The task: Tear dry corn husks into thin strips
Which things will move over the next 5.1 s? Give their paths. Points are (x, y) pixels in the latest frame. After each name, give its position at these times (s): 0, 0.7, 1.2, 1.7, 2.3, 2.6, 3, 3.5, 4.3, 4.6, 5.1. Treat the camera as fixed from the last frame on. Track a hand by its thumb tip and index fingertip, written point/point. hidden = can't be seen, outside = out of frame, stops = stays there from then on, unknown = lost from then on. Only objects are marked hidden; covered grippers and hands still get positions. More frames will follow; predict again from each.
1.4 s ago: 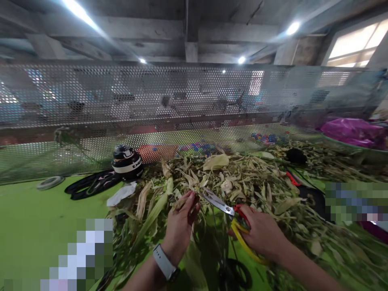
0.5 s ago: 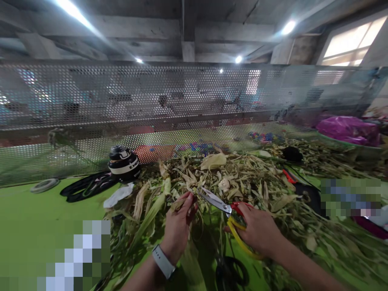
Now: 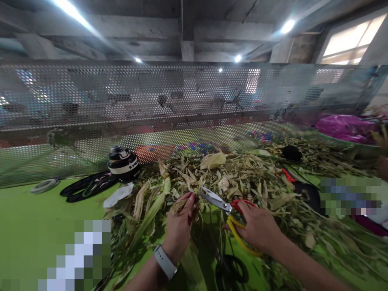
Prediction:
scissors with red and yellow handles: (232, 214) (233, 214) (233, 213) (234, 207) (232, 207) (238, 218) (239, 223) stops
right hand: (229, 220)/(236, 209) (229, 220)/(237, 208) (230, 220)/(237, 211) (231, 217)/(238, 204) (231, 217)/(239, 205) (233, 222)/(236, 234) (239, 224)/(239, 247) (239, 226)/(239, 248) (237, 223)/(236, 249) (238, 219)/(236, 251) (239, 217)/(241, 252)

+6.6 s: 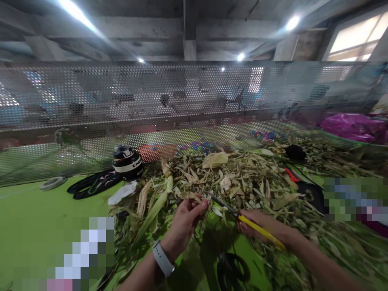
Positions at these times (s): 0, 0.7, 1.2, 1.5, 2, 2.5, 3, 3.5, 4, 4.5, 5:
scissors with red and yellow handles: (242, 219) (242, 219) (242, 218) (241, 220) (241, 221) (243, 212) (251, 207) (257, 202) (252, 207) (243, 221) (242, 222)
thin corn husk strip: (201, 198) (201, 198) (202, 198) (202, 199) (202, 200) (209, 203) (220, 211) (218, 206) (204, 202) (198, 196) (201, 195)
left hand: (208, 201)/(203, 198) (208, 205)/(204, 199) (209, 206)/(206, 200) (208, 205)/(205, 200) (209, 206)/(205, 202) (210, 208)/(209, 203) (217, 213)/(214, 208) (210, 208)/(213, 203) (203, 199)/(201, 197) (198, 195)/(196, 192) (202, 199)/(202, 196)
right hand: (237, 227)/(244, 230) (236, 227)/(244, 229) (235, 225)/(245, 227) (235, 230)/(242, 227) (234, 230)/(243, 228) (234, 221)/(245, 221) (230, 215)/(236, 211) (236, 208)/(245, 206) (242, 208)/(242, 216) (236, 219)/(236, 238) (234, 219)/(237, 238)

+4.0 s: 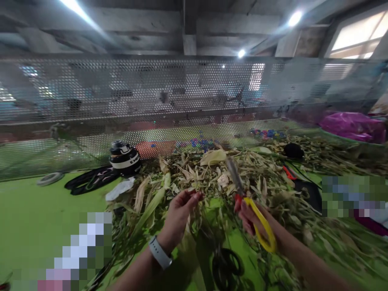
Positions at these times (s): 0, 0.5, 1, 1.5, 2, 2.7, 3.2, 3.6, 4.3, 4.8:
scissors with red and yellow handles: (247, 204) (238, 217) (237, 218) (237, 218) (238, 216) (239, 215) (237, 214) (238, 215) (239, 215) (236, 205)
thin corn husk strip: (201, 198) (195, 192) (198, 192) (198, 192) (199, 194) (205, 200) stops
left hand: (199, 195)/(198, 193) (194, 192)/(193, 188) (199, 196)/(198, 192) (200, 197)/(200, 193) (199, 195)/(197, 192) (204, 203)/(204, 198) (204, 201)/(204, 196) (205, 202)/(205, 198) (205, 202)/(205, 198) (203, 200)/(202, 197)
right hand: (238, 204)/(238, 212) (232, 215)/(231, 233) (229, 215)/(232, 233) (227, 214)/(234, 234) unknown

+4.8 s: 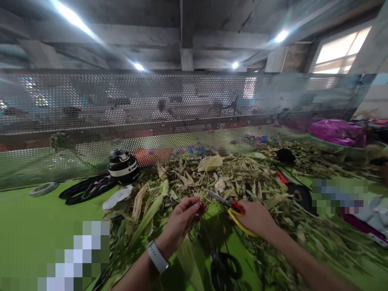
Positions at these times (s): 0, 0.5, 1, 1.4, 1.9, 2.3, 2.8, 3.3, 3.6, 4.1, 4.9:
thin corn husk strip: (201, 202) (220, 217) (220, 216) (221, 217) (220, 220) (222, 223) (222, 225) (220, 227) (220, 222) stops
left hand: (201, 205)/(200, 201) (217, 220)/(218, 218) (216, 220)/(215, 214) (218, 225)/(217, 213) (221, 222)/(220, 227) (224, 227)/(221, 236) (227, 234)/(226, 236) (226, 233)/(221, 241) (222, 226)/(220, 233) (218, 220)/(216, 224) (220, 221)/(215, 224)
right hand: (231, 214)/(239, 212) (225, 228)/(217, 210) (237, 198)/(236, 190) (226, 215)/(229, 224) (232, 202)/(230, 200) (226, 219)/(229, 228) (225, 219)/(232, 230) (224, 224)/(230, 234) (224, 219)/(230, 230) (222, 221)/(226, 233) (222, 225)/(226, 234)

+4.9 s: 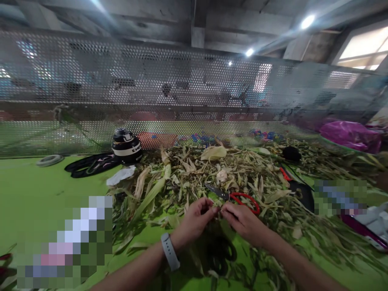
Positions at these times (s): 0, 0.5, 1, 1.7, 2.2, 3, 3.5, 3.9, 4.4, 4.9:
left hand: (221, 208)/(216, 211) (220, 206)/(215, 213) (214, 198)/(215, 209) (218, 206)/(216, 208) (218, 205)/(218, 207) (218, 207)/(217, 208) (220, 210)/(220, 212) (223, 214)/(220, 214) (218, 205)/(217, 211) (221, 214)/(220, 214)
right hand: (222, 213)/(225, 222) (222, 216)/(222, 222) (224, 211)/(226, 219) (223, 210)/(222, 216) (223, 207)/(222, 211) (223, 209)/(221, 211) (224, 211)/(224, 215) (222, 210)/(221, 214) (222, 209)/(223, 217) (229, 197)/(226, 201)

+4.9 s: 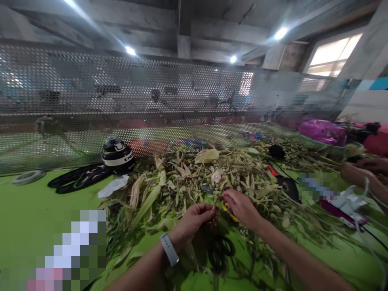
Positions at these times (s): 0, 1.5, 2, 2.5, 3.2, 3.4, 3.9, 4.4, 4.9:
thin corn husk strip: (215, 212) (200, 200) (206, 201) (200, 195) (184, 194) (185, 193) (196, 194) (182, 187) (183, 186)
left hand: (218, 212)/(217, 213) (200, 192)/(199, 196) (204, 200)/(201, 204) (198, 190)/(198, 192) (178, 180)/(179, 180) (179, 180)/(179, 180) (195, 190)/(195, 190) (178, 178)/(179, 176) (180, 179)/(182, 178)
right hand: (224, 196)/(222, 200) (208, 204)/(207, 207) (212, 201)/(210, 203) (212, 197)/(209, 197) (212, 189)/(202, 188) (214, 195)/(207, 190) (217, 184)/(214, 186) (212, 160)/(209, 158) (215, 155)/(212, 147)

